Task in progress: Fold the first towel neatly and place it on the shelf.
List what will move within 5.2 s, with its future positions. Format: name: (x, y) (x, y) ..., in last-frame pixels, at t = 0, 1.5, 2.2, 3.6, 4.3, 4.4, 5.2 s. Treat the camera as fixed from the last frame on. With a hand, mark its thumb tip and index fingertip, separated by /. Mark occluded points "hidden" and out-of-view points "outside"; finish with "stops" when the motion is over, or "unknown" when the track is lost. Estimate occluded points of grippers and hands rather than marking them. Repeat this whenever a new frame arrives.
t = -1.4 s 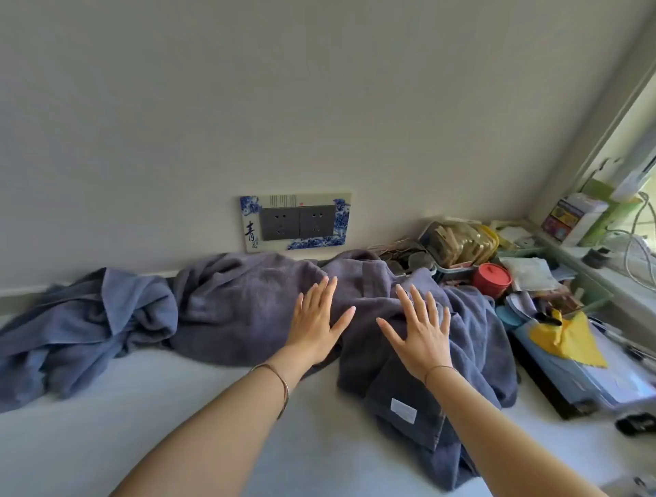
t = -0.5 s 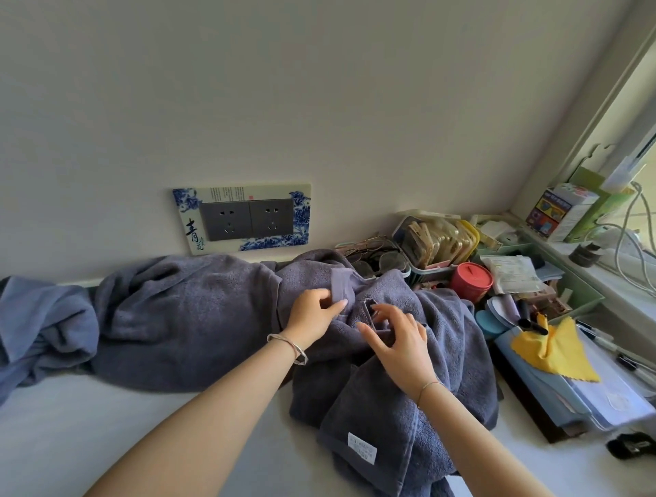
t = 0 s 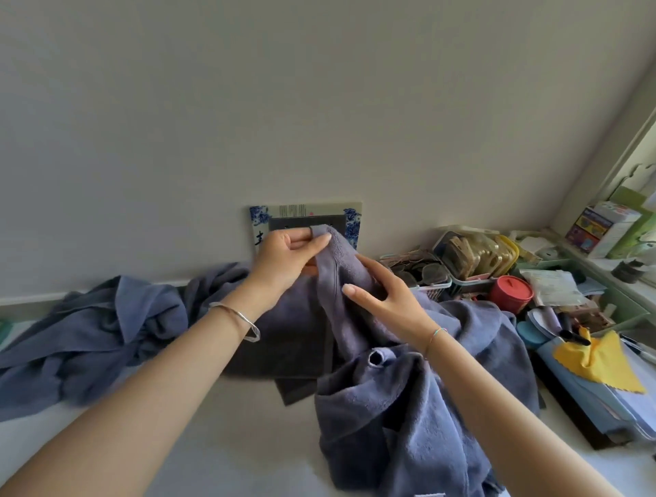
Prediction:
gray-purple towel with white label: (400, 425) outside outside outside (270, 400) (312, 393) (309, 424)
crumpled gray-purple towel: (400, 313) (352, 344) stops
left hand: (328, 239)/(331, 232) (267, 355)/(228, 385) outside/(42, 400) unknown
right hand: (343, 287)/(348, 257) (308, 434)/(330, 424) (38, 408)/(40, 416) unknown

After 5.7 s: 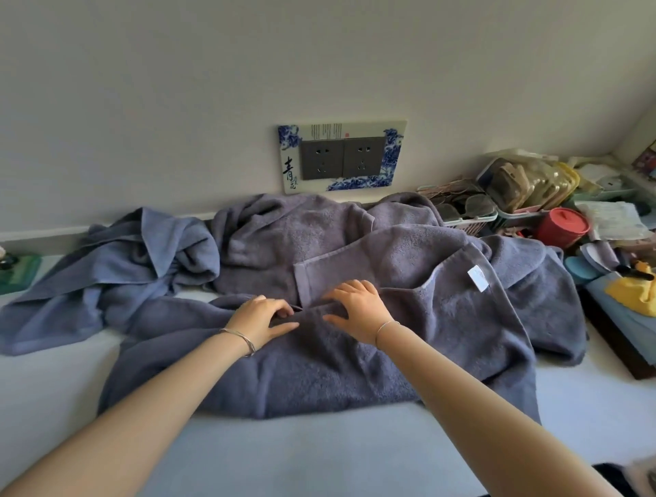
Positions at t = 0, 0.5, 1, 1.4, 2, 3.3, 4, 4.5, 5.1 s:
gray-purple towel with white label: (323, 354) (344, 348) (333, 317) (293, 349) (333, 374) (335, 363) (277, 369) (264, 357) (276, 371)
left hand: (299, 323)/(292, 313) (243, 347)/(227, 339) (194, 356)/(154, 374) (185, 279)/(147, 289) (118, 340)/(125, 351) (88, 345)/(109, 328) outside outside outside
right hand: (322, 313)/(323, 291) (259, 359)/(259, 317) (251, 337)/(267, 329) (246, 266)/(267, 271) (170, 350)/(185, 327) (102, 250)/(95, 280) (83, 318)/(102, 299) outside (15, 390)/(55, 366)

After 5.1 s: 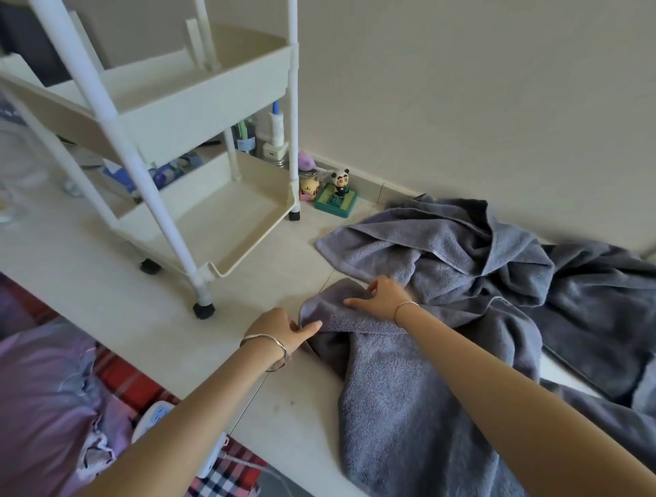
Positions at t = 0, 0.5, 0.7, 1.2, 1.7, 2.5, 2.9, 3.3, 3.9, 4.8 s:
gray-purple towel with white label: (436, 400) (425, 357) (381, 318) (379, 347) (423, 383) (423, 383) (435, 395) (505, 401) (467, 382) (479, 403)
left hand: (320, 320)/(291, 344) (355, 243)/(366, 249) (364, 154)/(378, 164) (283, 261)/(277, 245) (432, 329)/(426, 311) outside outside outside outside outside
right hand: (344, 302)/(365, 298) (409, 186)/(433, 201) (427, 109)/(456, 132) (357, 220)/(357, 214) (470, 319)/(471, 305) outside outside outside outside outside

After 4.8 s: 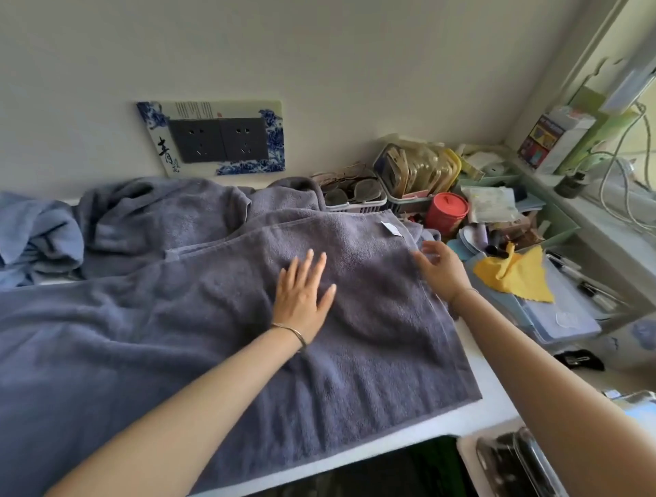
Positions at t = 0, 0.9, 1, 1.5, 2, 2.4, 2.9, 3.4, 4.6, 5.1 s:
gray-purple towel with white label: (226, 343) (246, 339) (246, 340) (192, 364) (141, 382) (179, 365) (175, 347) (156, 352) (174, 366) (169, 349)
left hand: (334, 287)/(323, 253) (335, 260)/(323, 231) (335, 260)/(322, 231) (234, 283)/(238, 262) outside outside outside outside outside outside
right hand: (411, 251)/(420, 246) (416, 242)/(423, 255) (422, 250)/(426, 257) (295, 223)/(276, 208) outside outside outside outside outside/(21, 324) outside

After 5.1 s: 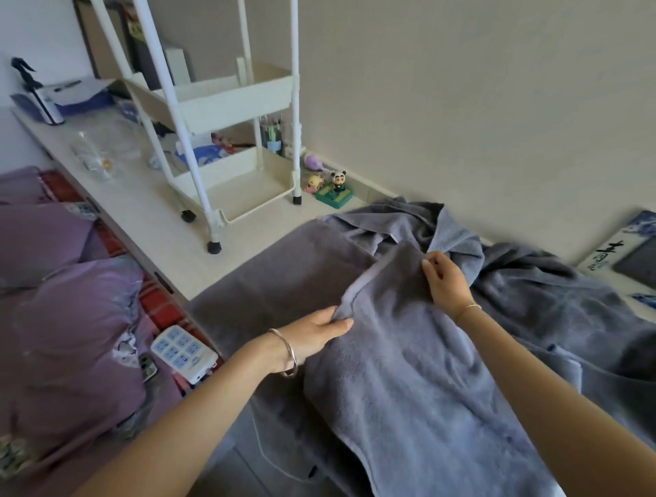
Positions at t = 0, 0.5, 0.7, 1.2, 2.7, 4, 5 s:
gray-purple towel with white label: (395, 359) (337, 298) (311, 282) (302, 294) (312, 327) (304, 320) (303, 318)
left hand: (349, 326)/(359, 319) (267, 226)/(279, 231) (247, 239)/(251, 244) (245, 271)/(242, 266) (205, 287)/(198, 297) (334, 345)/(345, 326) (406, 314)/(412, 299)
right hand: (422, 262)/(421, 270) (361, 169)/(357, 176) (334, 193)/(335, 199) (334, 228)/(339, 230) (261, 387)/(259, 371) (382, 376)/(388, 374) (472, 331)/(500, 333)

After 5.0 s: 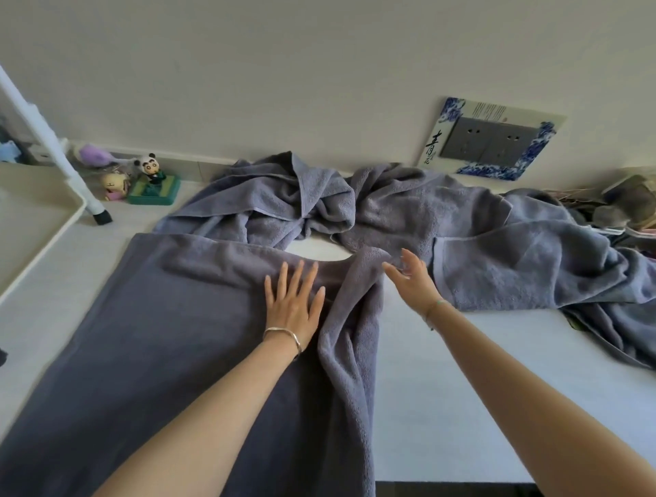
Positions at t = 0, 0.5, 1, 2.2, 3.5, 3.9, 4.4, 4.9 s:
gray-purple towel with white label: (210, 364) (249, 352) (251, 350) (260, 315) (257, 341) (265, 336) (290, 345) (294, 349)
left hand: (322, 286)/(314, 265) (323, 297)/(304, 265) (323, 299)/(309, 269) (369, 361)/(382, 328) (367, 407)/(365, 374) (368, 406)/(365, 374) (382, 459)/(379, 402) (330, 459)/(329, 443)
right hand: (381, 264)/(398, 251) (384, 248)/(406, 255) (395, 265)/(407, 251) (406, 362)/(387, 356) (452, 446)/(436, 427) (443, 424)/(455, 383) (491, 483)/(478, 440) (392, 456)/(387, 444)

